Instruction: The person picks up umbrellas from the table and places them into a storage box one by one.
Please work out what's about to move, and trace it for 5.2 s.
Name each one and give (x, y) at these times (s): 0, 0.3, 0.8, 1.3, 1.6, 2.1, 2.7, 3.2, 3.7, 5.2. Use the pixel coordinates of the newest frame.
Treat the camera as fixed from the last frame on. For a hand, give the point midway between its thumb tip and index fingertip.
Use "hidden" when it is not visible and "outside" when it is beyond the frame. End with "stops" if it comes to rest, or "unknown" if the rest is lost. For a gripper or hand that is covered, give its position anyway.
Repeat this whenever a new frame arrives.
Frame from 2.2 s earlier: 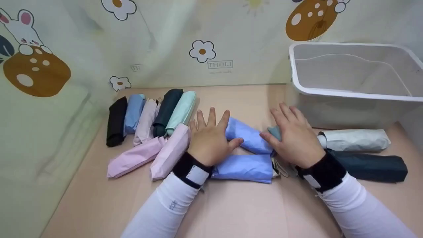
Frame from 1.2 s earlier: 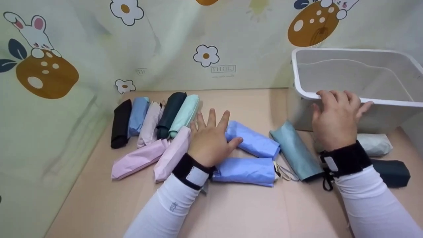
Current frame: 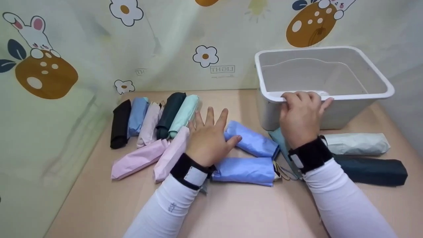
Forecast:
white plastic storage box: (321, 87) (296, 88) (279, 91) (270, 91) (261, 91) (259, 91) (259, 91) (260, 91) (256, 92) (258, 89)
light teal folded umbrella: (289, 153) (289, 153) (289, 153) (289, 153) (289, 153) (291, 148) (292, 147) (294, 125) (283, 62) (276, 85)
right hand: (282, 103) (259, 105) (236, 106) (265, 101) (288, 120) (284, 149) (288, 146) (291, 125) (281, 63) (276, 88)

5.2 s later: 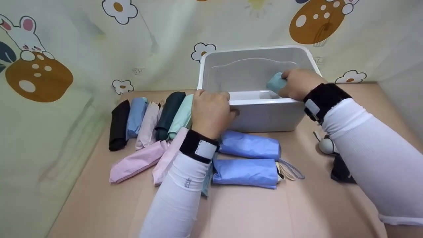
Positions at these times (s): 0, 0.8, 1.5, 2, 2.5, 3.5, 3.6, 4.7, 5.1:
light teal folded umbrella: (278, 83) (277, 97) (277, 94) stops
off-white folded umbrella: (327, 145) (327, 145) (327, 145) (327, 145) (327, 145) (327, 145) (327, 145) (348, 148) (355, 143)
right hand: (278, 86) (280, 89) (278, 99) (282, 99) (279, 94) (316, 79) (325, 85) (333, 135) (328, 144)

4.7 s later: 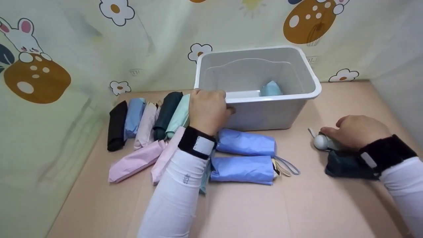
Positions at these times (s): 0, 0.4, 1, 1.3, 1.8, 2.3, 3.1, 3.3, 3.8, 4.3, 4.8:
off-white folded umbrella: (338, 141) (345, 136) (338, 125) (338, 124) (330, 120) (328, 112) (341, 66) (325, 59) (278, 69) (268, 74) (262, 84)
right hand: (327, 131) (322, 140) (321, 126) (318, 129) (315, 134) (319, 131) (336, 82) (322, 77) (276, 80) (267, 81) (267, 84)

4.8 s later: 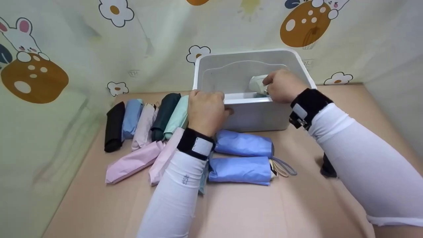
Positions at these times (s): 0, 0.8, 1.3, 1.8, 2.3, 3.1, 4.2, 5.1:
off-white folded umbrella: (260, 85) (258, 93) (257, 95) (255, 94) (238, 96) stops
right hand: (264, 86) (264, 92) (261, 93) (259, 94) (261, 92) (259, 90) (280, 93) (330, 142)

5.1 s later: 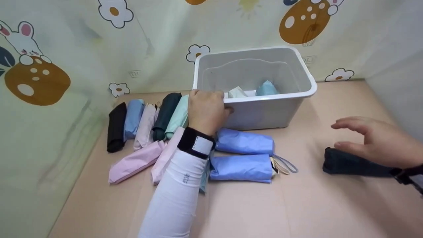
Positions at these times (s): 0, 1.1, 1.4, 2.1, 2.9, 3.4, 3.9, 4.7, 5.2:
dark teal folded umbrella: (358, 164) (349, 161) (340, 155) (339, 156) (321, 137) (310, 110) (289, 74) (279, 63) (277, 70)
right hand: (331, 138) (339, 163) (328, 158) (345, 162) (320, 144) (307, 113) (285, 70) (281, 61) (280, 66)

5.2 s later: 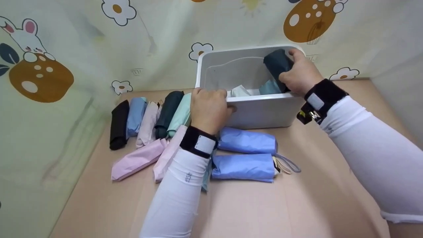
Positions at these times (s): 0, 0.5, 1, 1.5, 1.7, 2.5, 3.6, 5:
dark teal folded umbrella: (280, 69) (278, 73) (275, 79) (273, 84) (273, 84) (272, 85) (253, 91) (253, 91)
right hand: (284, 65) (279, 71) (278, 75) (277, 80) (276, 81) (276, 83) (276, 80) (240, 169)

